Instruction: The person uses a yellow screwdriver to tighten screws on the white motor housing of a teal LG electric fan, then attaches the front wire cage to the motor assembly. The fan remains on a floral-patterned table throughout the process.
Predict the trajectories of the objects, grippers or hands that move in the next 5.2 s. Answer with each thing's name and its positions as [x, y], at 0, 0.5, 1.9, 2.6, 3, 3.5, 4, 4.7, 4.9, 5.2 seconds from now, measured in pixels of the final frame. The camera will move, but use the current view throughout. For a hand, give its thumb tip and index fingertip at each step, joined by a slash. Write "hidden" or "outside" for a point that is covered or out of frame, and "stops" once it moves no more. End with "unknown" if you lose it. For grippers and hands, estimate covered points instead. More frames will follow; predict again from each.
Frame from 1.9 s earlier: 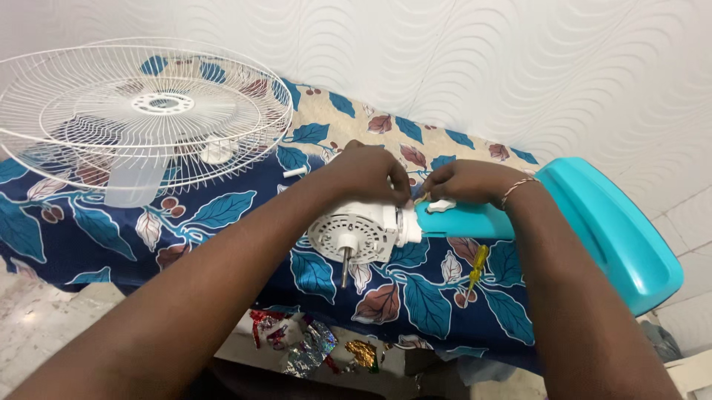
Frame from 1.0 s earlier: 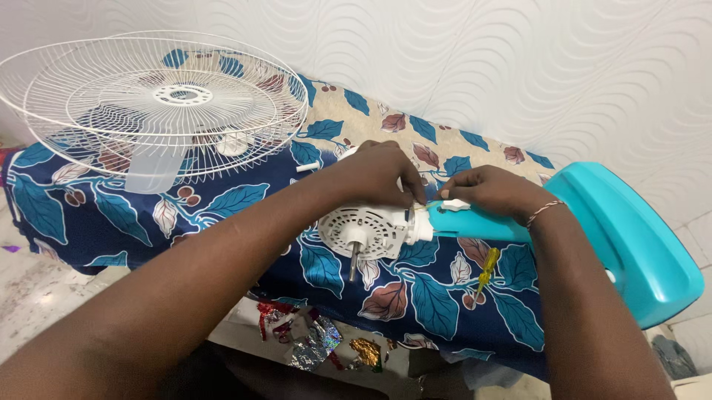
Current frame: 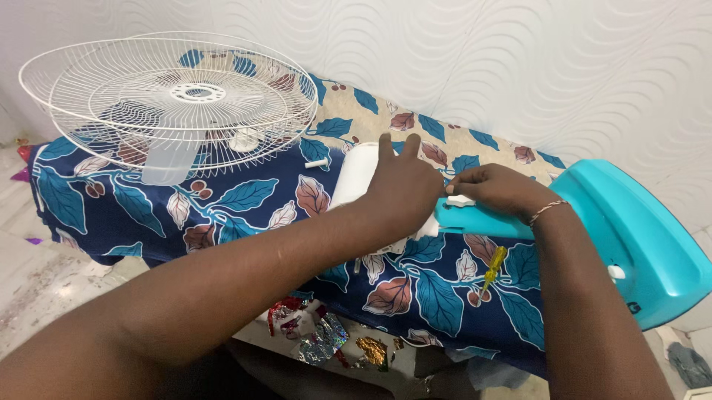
teal fan body with white motor: [514, 226] [515, 225] [518, 224] [533, 175] [523, 154] [520, 164] [517, 163] [528, 164] [526, 163] [515, 163]
left hand: [413, 206]/[414, 197] [412, 219]/[413, 204] [385, 208]/[380, 162] [420, 97]/[394, 116] [409, 92]/[400, 111] [409, 92]/[400, 112] [399, 91]/[398, 104] [394, 115]/[382, 86] [398, 116]/[376, 85] [398, 118]/[380, 81]
right hand: [451, 190]/[451, 189] [447, 191]/[450, 191] [459, 238]/[477, 193] [464, 177]/[481, 147] [459, 160]/[474, 148] [459, 160]/[472, 152] [472, 118]/[473, 126] [443, 145]/[472, 114] [448, 121]/[480, 97] [400, 102]/[426, 80]

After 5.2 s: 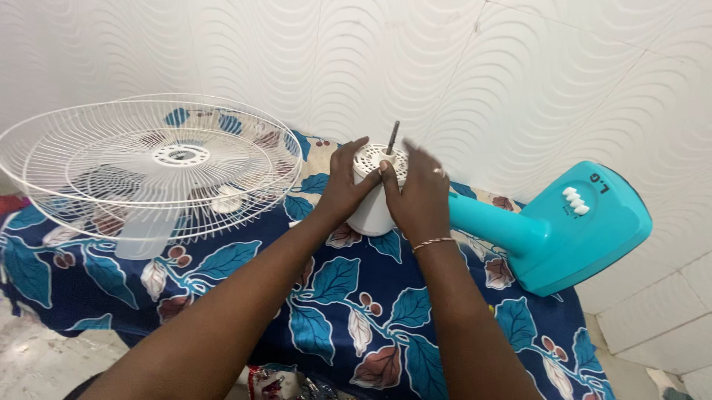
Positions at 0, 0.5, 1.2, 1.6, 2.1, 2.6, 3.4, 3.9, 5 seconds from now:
teal fan body with white motor: [501, 227] [496, 236] [476, 250] stops
white wire grille with perforated hub: [180, 154] [180, 154] [180, 154] [169, 156] [170, 154] [160, 121] [305, 91] [383, 125] [379, 168]
left hand: [384, 173]/[365, 136] [368, 182]/[352, 143] [186, 118]/[184, 115] [80, 145]/[34, 120] [27, 146]/outside outside [151, 92]/[137, 65] [257, 107]/[250, 85] [256, 141]/[238, 116]
right hand: [384, 162]/[409, 140] [392, 147]/[416, 140] [279, 156]/[301, 135] [265, 174]/[300, 170] [267, 164]/[296, 153] [282, 134]/[307, 116] [467, 104]/[486, 85] [530, 168]/[543, 152] [524, 200]/[520, 185]

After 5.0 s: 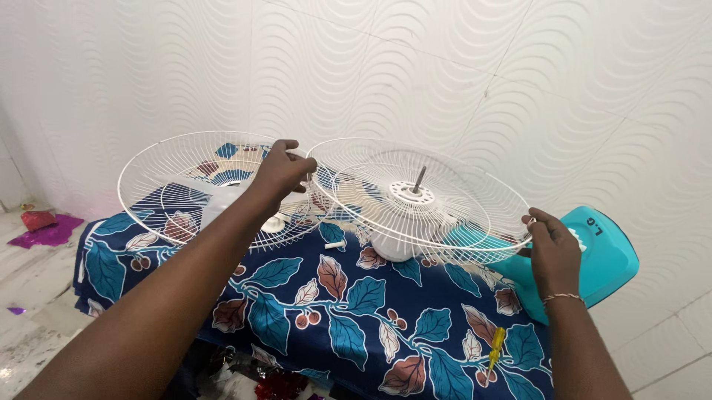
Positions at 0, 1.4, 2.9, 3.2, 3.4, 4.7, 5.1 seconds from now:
left hand: [315, 167]/[297, 148] [319, 165]/[318, 167] [399, 204]/[409, 176] [404, 212]/[418, 182] [409, 218]/[414, 190] [399, 220]/[405, 191] [354, 162]/[349, 130]
right hand: [533, 222]/[528, 211] [538, 227]/[540, 219] [426, 221]/[441, 204] [435, 228]/[441, 202] [433, 226]/[441, 203] [448, 235]/[451, 208] [439, 231]/[451, 214]

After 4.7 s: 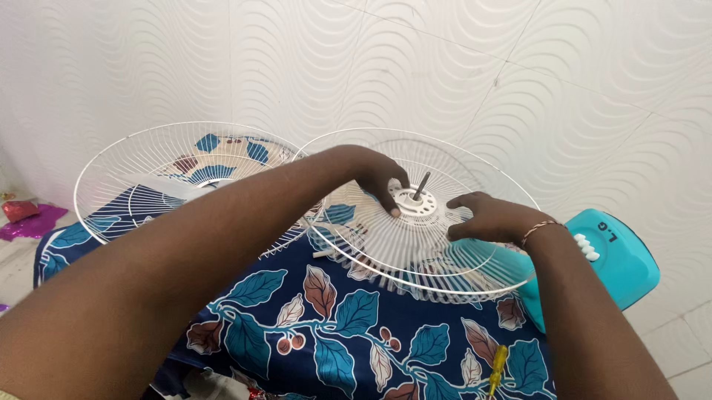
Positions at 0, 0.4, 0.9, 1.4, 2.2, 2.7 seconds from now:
left hand: [396, 221]/[403, 187] [346, 153]/[341, 115] [318, 135]/[321, 136] [309, 147]/[306, 150] [307, 151]/[292, 166] [305, 180]/[285, 198]
right hand: [450, 241]/[455, 209] [440, 239]/[454, 216] [445, 237]/[456, 220] [468, 227]/[476, 215] [527, 218]/[528, 216] [528, 212]/[519, 206]

